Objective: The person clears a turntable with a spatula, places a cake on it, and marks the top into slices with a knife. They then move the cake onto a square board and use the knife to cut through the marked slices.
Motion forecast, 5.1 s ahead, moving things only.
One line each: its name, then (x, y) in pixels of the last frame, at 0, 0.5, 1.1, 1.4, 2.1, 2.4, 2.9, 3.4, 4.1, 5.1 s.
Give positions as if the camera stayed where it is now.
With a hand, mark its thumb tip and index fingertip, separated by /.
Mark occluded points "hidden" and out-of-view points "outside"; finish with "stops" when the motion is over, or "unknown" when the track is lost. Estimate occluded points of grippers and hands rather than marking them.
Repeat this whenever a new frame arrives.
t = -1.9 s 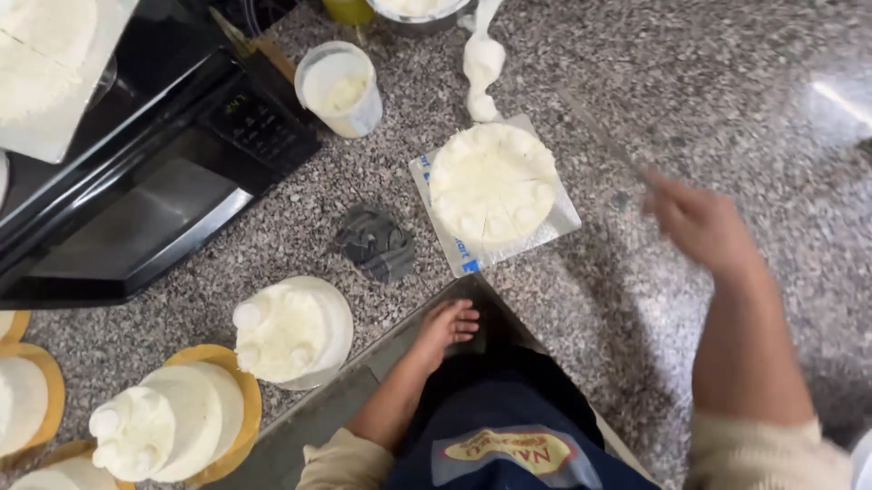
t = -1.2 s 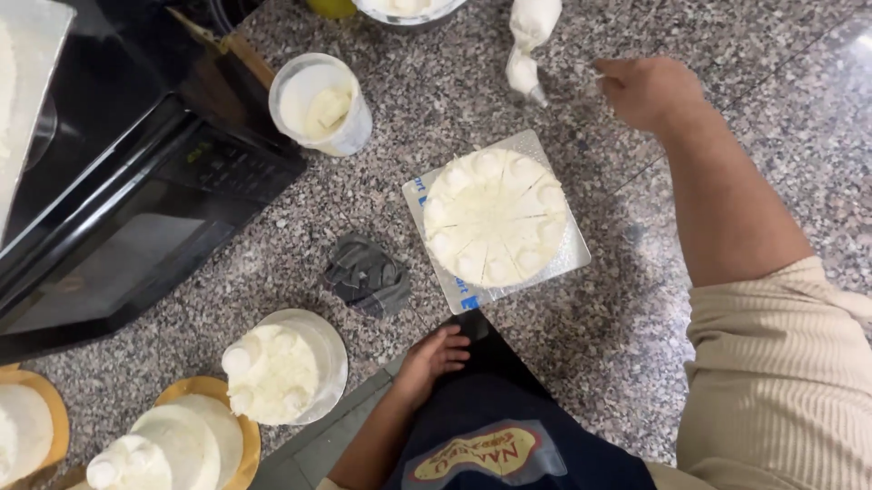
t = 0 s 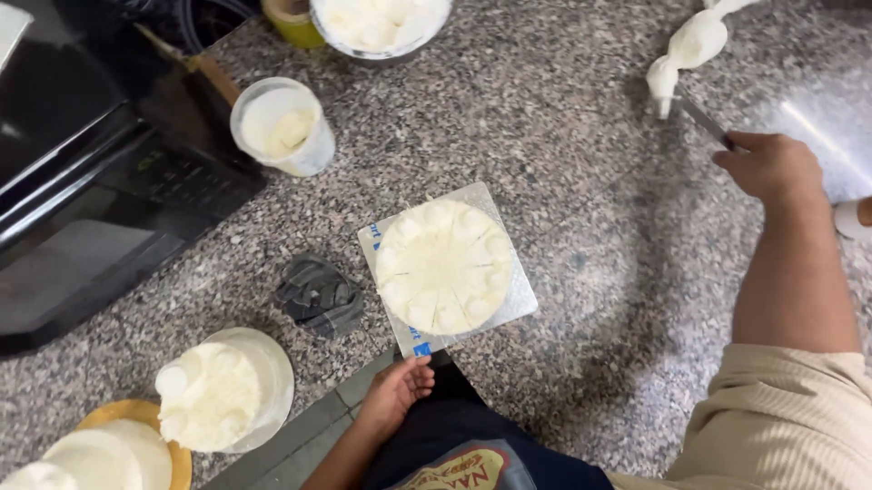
white sliced cake on square foil board: (446, 268) (444, 285) (444, 314) (455, 310) (267, 287) (245, 268) (304, 321) (304, 338) (289, 340) (229, 365)
long metal knife: (706, 122) (557, 64) (611, 32) (573, 83) (544, 89) (752, 179) (511, 275) (484, 307) (688, 279) (657, 250)
white piping bag: (695, 44) (609, 39) outside hidden hidden hidden hidden hidden hidden hidden
left hand: (407, 358)/(424, 360) (408, 371)/(411, 365) (414, 390)/(419, 358) (413, 399)/(421, 365) (306, 426)/(275, 357) (284, 407)/(253, 338) (319, 444)/(317, 381) (318, 462)/(309, 383) (301, 466)/(297, 397) outside/(243, 443)
right hand: (717, 160)/(731, 138) (586, 107)/(588, 86) (625, 73)/(631, 56) (600, 137)/(594, 134) (553, 134)/(555, 127) (732, 219)/(732, 211) (540, 323)/(535, 311) (514, 354)/(508, 331) (675, 326)/(672, 317) (630, 295)/(630, 289)

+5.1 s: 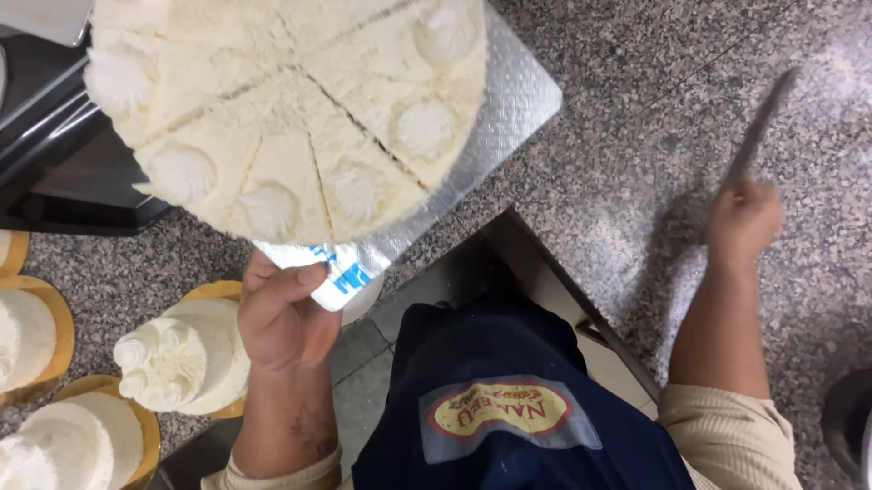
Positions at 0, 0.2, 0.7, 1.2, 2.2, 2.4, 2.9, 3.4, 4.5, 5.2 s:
white sliced cake on square foil board: (293, 93) (285, 76) (220, 98) (261, 114) (359, 185) (377, 220) (441, 293) (528, 364) outside outside
long metal knife: (758, 131) (643, 127) (640, 59) outside (757, 169) (622, 212) (664, 333) (775, 351) outside outside
left hand: (310, 272)/(308, 224) (309, 262)/(313, 219) (277, 286)/(271, 229) (281, 273)/(275, 223) (369, 363)/(370, 296) (376, 392)/(385, 322) (422, 456)/(435, 378) outside/(499, 448) outside outside
right hand: (716, 188)/(717, 181) (645, 185)/(642, 169) (442, 109)/(451, 93) (623, 51)/(626, 47) (743, 217)/(744, 200) (632, 249)/(633, 227) (685, 383)/(685, 360) (758, 402)/(767, 381) outside outside

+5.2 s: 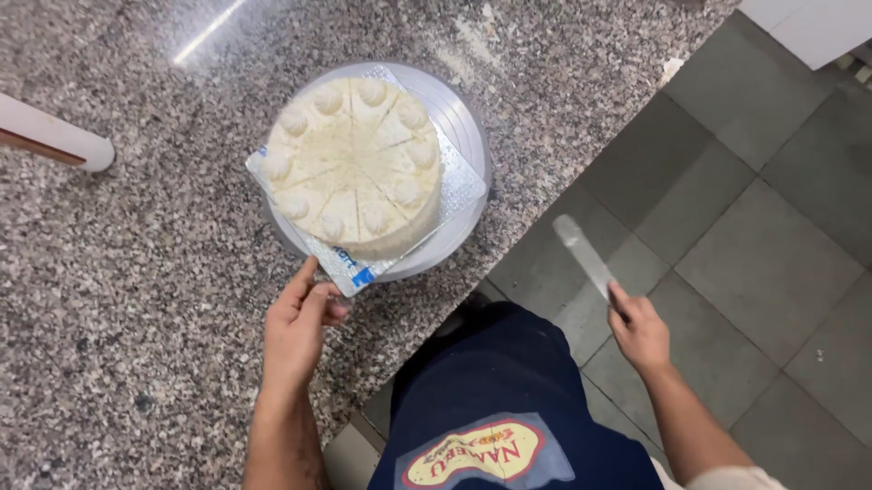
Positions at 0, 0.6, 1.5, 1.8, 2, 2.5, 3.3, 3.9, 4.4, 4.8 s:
white sliced cake on square foil board: (357, 166) (389, 141) (396, 168) (381, 170) (389, 160) (391, 146) (330, 197) (316, 202) (322, 195) (321, 197)
long metal knife: (589, 261) (588, 291) (644, 67) (572, 41) (582, 68) (593, 92) (525, 132) (463, 157) (442, 185) (431, 180)
round silver cake turntable: (381, 173) (410, 155) (404, 167) (394, 168) (400, 166) (400, 159) (353, 202) (346, 206) (358, 197) (357, 198)
left hand: (322, 289)/(314, 260) (343, 256)/(354, 234) (374, 271)/(375, 255) (339, 268)/(347, 259) (324, 250)/(337, 242) (327, 224)/(338, 217) (276, 339)/(282, 331) (355, 353)/(350, 330) (354, 349)/(355, 322) (348, 347)/(340, 324)
right hand: (612, 310)/(614, 282) (610, 317)/(606, 328) (628, 147)/(611, 143) (577, 127)/(557, 129) (569, 148)/(549, 153) (575, 168)/(557, 170) (534, 209)/(538, 189) (512, 203)/(477, 183) (472, 234)/(454, 197) (470, 231)/(449, 195)

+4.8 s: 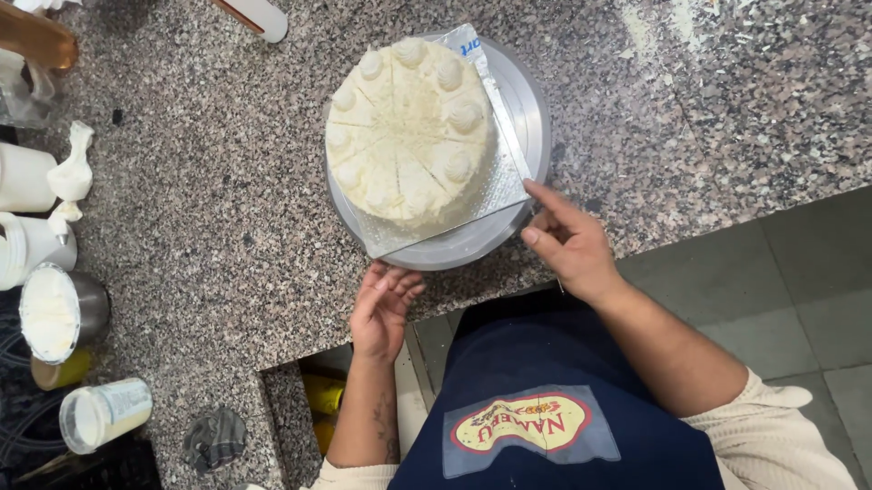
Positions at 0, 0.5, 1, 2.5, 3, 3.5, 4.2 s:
long metal knife: (518, 161) (522, 158) (537, 153) (543, 153) (525, 160) (520, 159) (534, 150)
left hand: (379, 282)/(388, 256) (365, 278)/(375, 253) (355, 275)/(368, 251) (340, 270)/(367, 249) (345, 270)/(368, 248) (341, 271)/(359, 246) (338, 266)/(355, 242)

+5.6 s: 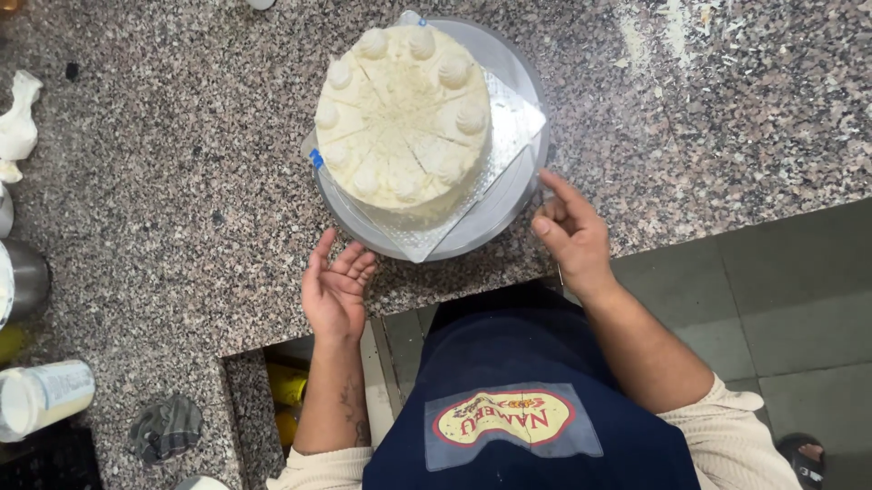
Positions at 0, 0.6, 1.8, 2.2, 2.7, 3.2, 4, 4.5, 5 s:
white sliced cake on square foil board: (406, 125) (409, 119) (418, 122) (426, 122) (430, 130) (432, 133) (429, 136) (427, 134) (422, 130)
long metal knife: (534, 152) (532, 151) (609, 128) (623, 146) (601, 126) (533, 141) (564, 125) (558, 131) (529, 141)
left hand: (317, 255)/(338, 229) (332, 256)/(353, 232) (353, 262)/(378, 244) (370, 254)/(401, 247) (366, 251)/(393, 251) (357, 245)/(385, 245) (358, 249)/(387, 245) (344, 246)/(371, 244) (353, 243)/(382, 244)
right hand: (534, 225)/(540, 176) (532, 223)/(539, 176) (603, 208)/(619, 167) (629, 225)/(632, 182) (603, 195)/(602, 159) (563, 221)/(563, 183) (577, 208)/(576, 170) (576, 203)/(576, 165) (555, 213)/(553, 174)

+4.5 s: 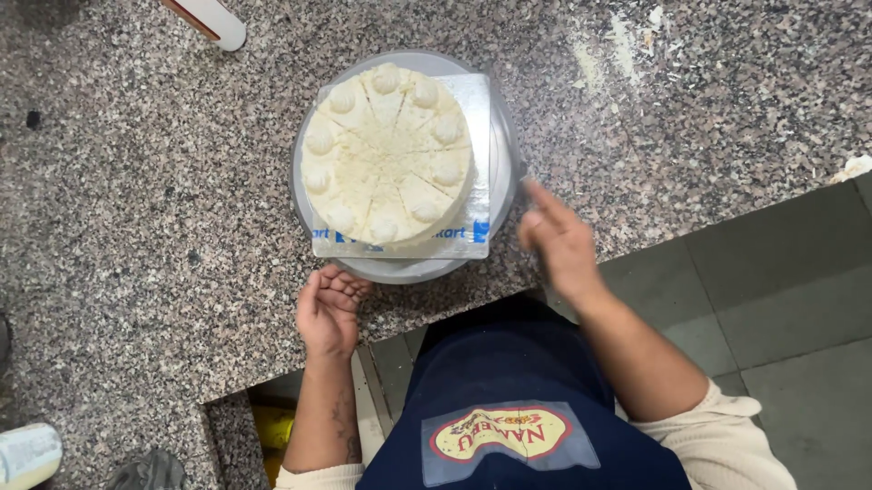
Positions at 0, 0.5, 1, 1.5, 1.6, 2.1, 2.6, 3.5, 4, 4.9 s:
long metal knife: (511, 150) (485, 161) (528, 141) (477, 174) (504, 158) (477, 164) (490, 155) (517, 135) (481, 156) (476, 161)
left hand: (312, 274)/(339, 269) (321, 270)/(351, 269) (314, 275)/(345, 266) (326, 271)/(349, 269) (330, 275)/(355, 274) (351, 279)/(381, 279) (340, 276)/(366, 277) (332, 277)/(365, 266) (333, 276)/(361, 279) (325, 275)/(353, 270)
right hand: (534, 215)/(530, 181) (515, 226)/(511, 190) (539, 206)/(534, 173) (504, 235)/(500, 199) (521, 221)/(519, 185) (500, 236)/(501, 197) (515, 222)/(512, 188) (532, 208)/(529, 175) (511, 220)/(509, 188) (511, 225)/(504, 191)

